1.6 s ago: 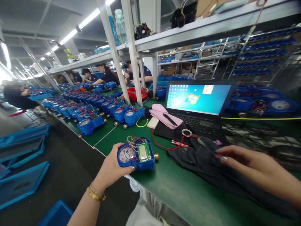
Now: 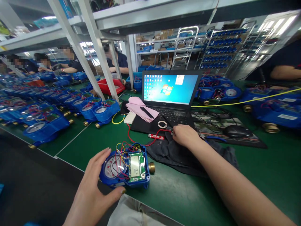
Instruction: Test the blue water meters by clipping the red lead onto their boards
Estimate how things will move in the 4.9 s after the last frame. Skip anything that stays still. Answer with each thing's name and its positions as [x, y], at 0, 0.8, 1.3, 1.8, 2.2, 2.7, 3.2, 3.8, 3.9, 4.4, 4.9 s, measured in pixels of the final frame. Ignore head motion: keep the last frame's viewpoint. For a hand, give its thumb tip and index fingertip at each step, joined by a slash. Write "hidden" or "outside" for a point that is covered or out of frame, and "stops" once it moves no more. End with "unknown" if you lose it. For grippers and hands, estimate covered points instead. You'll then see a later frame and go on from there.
blue water meter with open circuit board: [126, 168] [119, 171] [119, 171] [119, 171] [124, 172] [123, 169] [123, 169] [123, 167] [122, 166] [123, 168] [122, 170]
red test lead with grey clip: [172, 131] [159, 140] [156, 140] [154, 139] [137, 159] [134, 159] [134, 161] [133, 165] [133, 165] [134, 165] [135, 172]
left hand: [119, 180]/[111, 152] [152, 164]/[152, 165] unknown
right hand: [173, 134]/[175, 133] [155, 157]/[153, 147] unknown

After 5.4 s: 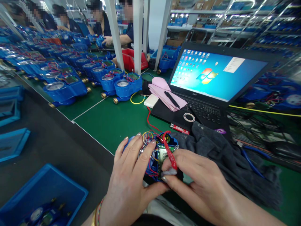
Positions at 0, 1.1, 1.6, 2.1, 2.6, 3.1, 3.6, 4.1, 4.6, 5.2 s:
blue water meter with open circuit board: [152, 157] [161, 158] [156, 164] [155, 168] [147, 170] [145, 169] [146, 167] [153, 164] [155, 159] [158, 161]
red test lead with grey clip: [172, 160] [208, 151] [208, 151] [208, 151] [208, 151] [208, 151] [208, 151] [208, 151] [210, 152] [238, 147]
blue-handled cutting pliers: [250, 153] [252, 153] [265, 152] [266, 174] [173, 175] [161, 168] [163, 166] [245, 150] [248, 155] [248, 155]
left hand: [166, 179]/[155, 145] [140, 139]/[139, 143] [142, 140]/[141, 144] [142, 139]/[141, 144] [135, 150]/[139, 145] [134, 149]/[133, 139] [137, 148]/[133, 138] [140, 143]/[137, 134] [142, 135]/[139, 138] [139, 137]/[142, 141]
right hand: [166, 172]/[167, 175] [263, 156]/[260, 159] [280, 151]/[270, 162] [284, 185]/[219, 174] [181, 188]/[182, 204] [167, 183]/[166, 187] [169, 179]/[166, 183] [241, 153]/[237, 158] [211, 151]/[209, 152] [210, 160]/[202, 147]

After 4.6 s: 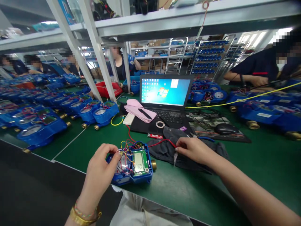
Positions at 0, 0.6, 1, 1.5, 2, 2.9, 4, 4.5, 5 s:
red test lead with grey clip: [175, 148] [161, 138] [148, 145] [140, 154] [136, 154] [138, 158] [139, 155] [138, 156] [138, 159]
left hand: [120, 151]/[119, 154] [118, 153]/[121, 156] [126, 158]/[121, 143] [146, 188]/[132, 148] [147, 188]/[133, 150] [144, 180]/[132, 151] [146, 184]/[133, 152] [145, 183]/[133, 151] [140, 179]/[133, 152]
right hand: [179, 147]/[179, 149] [160, 152]/[159, 146] [146, 162]/[144, 156] [143, 166]/[139, 170] [141, 167]/[137, 170] [141, 171]/[137, 173] [142, 168]/[140, 170] [142, 171]/[138, 173] [141, 171]/[138, 177]

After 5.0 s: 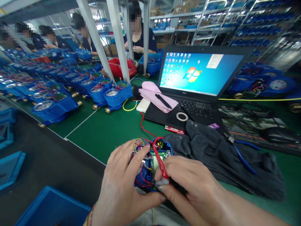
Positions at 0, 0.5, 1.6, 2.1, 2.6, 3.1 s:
left hand: [156, 184]/[149, 150] [153, 183]/[149, 150] [154, 184]/[150, 150] [152, 183]/[149, 149] [150, 181]/[148, 150] [147, 179]/[147, 150]

